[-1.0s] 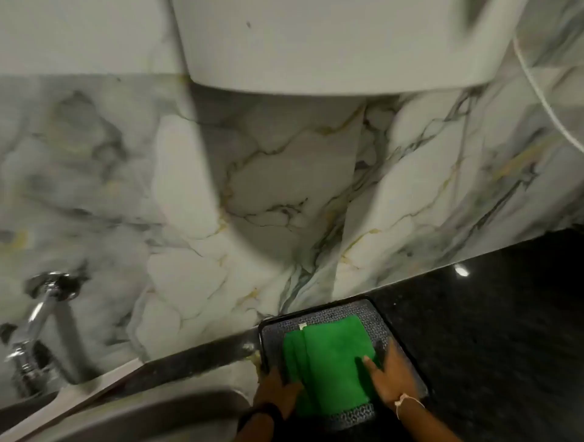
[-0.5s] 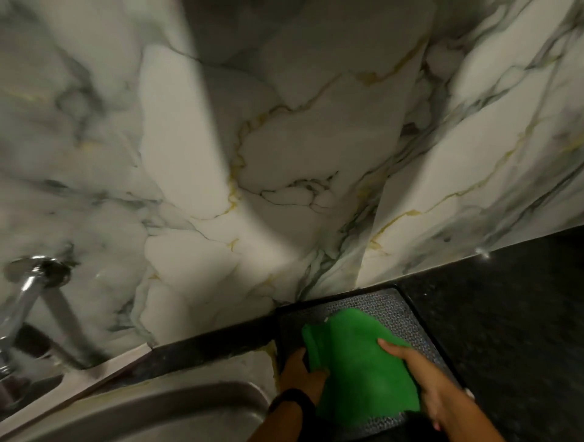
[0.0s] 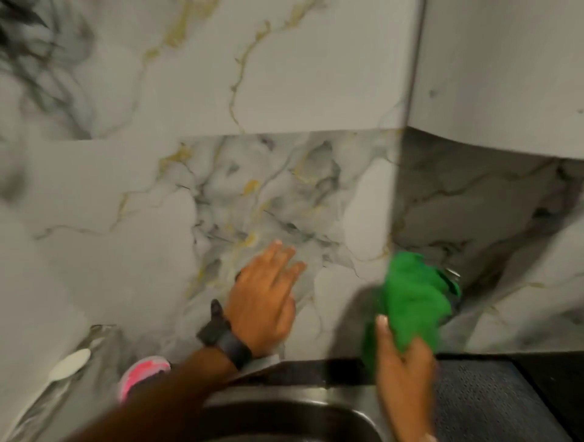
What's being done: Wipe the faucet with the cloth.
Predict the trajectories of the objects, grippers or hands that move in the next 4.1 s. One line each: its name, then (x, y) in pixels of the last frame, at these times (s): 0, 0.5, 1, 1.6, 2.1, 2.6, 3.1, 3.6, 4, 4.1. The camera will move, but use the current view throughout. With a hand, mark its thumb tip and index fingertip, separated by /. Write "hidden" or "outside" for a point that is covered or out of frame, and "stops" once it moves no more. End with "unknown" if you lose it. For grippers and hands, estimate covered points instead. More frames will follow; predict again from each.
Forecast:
green cloth: (411, 305) (261, 282) (225, 297) (252, 276) (246, 281) (237, 321) (243, 313) (207, 316) (209, 304) (207, 343)
left hand: (292, 293)/(301, 261) (223, 192)/(239, 160) (220, 193)/(236, 161) (222, 193)/(238, 161) stops
right hand: (377, 321)/(377, 324) (253, 284)/(252, 287) (250, 295)/(228, 293) (228, 295)/(239, 282) (245, 281)/(232, 280) (252, 313)/(232, 313) (256, 308)/(237, 305) (211, 352)/(209, 321) (222, 304)/(221, 302) (213, 354)/(209, 340)

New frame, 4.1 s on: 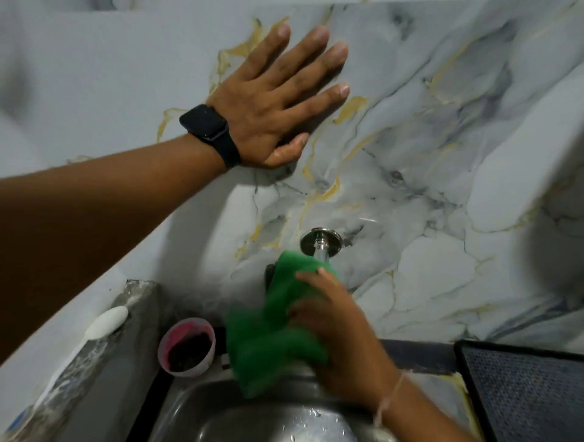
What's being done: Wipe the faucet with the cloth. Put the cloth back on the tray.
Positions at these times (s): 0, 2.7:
green cloth: (276, 324) outside
left hand: (312, 122)/(347, 69) outside
right hand: (287, 339)/(279, 320) outside

